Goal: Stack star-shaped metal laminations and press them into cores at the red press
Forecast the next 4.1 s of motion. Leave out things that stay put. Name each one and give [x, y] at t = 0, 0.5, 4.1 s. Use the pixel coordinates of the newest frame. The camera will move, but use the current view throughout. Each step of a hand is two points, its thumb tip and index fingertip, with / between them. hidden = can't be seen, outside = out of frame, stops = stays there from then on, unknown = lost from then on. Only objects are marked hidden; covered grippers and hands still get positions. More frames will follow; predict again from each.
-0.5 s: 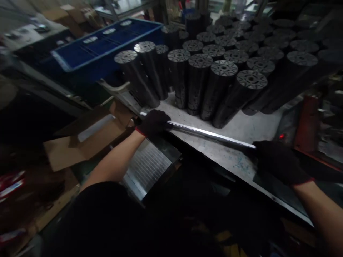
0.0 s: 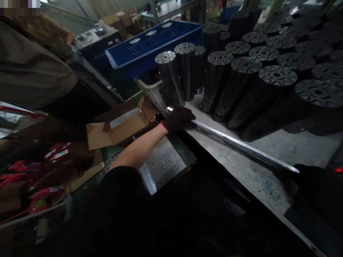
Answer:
left hand: [195, 125]/[192, 121] [187, 120]/[186, 118] unknown

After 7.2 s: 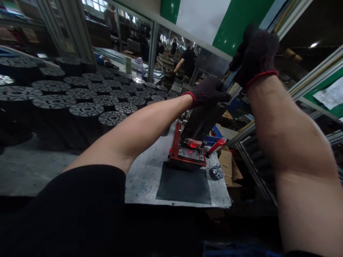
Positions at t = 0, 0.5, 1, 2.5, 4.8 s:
long shiny metal strip: [251, 53] [233, 72] [216, 90] hidden hidden
round star-shaped metal core: [216, 173] [216, 173] [216, 173] [176, 178] [180, 178]
left hand: [227, 97]/[219, 98] [202, 94]/[202, 90] [168, 163]/[167, 154] [177, 197]/[177, 165] [179, 192]/[186, 165]

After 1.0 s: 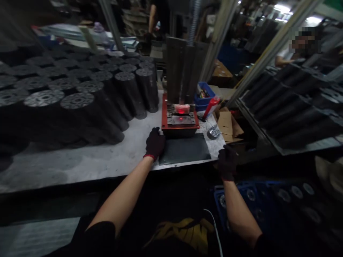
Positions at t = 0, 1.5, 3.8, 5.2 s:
round star-shaped metal core: [213, 133] [174, 147] [179, 147] [183, 145]
left hand: [163, 136]/[161, 129] [178, 161]/[172, 136] [179, 157]/[181, 134] [181, 156]/[182, 132]
right hand: [223, 150]/[224, 147] [196, 156]/[198, 147] [185, 139]/[181, 144] [184, 146]/[181, 145]

